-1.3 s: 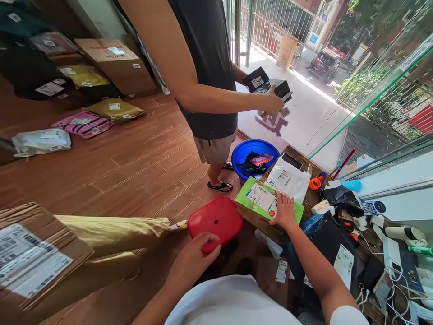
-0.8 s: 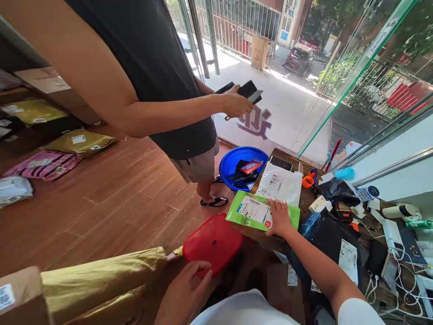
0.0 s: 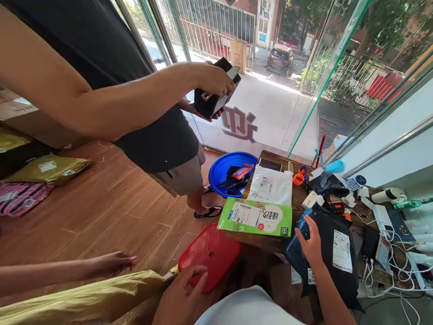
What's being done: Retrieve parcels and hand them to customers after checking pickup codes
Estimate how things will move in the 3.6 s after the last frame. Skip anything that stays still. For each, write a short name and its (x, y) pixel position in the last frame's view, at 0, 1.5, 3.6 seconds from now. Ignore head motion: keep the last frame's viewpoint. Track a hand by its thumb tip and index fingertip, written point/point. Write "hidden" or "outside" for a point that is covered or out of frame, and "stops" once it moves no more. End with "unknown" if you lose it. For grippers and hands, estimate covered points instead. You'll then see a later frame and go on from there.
black plastic parcel with white labels: (333, 252) (331, 250) (274, 221)
left hand: (206, 273)/(207, 274) (308, 252)/(304, 238) (295, 266)/(295, 265)
right hand: (297, 229)/(302, 219) (351, 266)/(352, 264) (368, 280)/(354, 281)

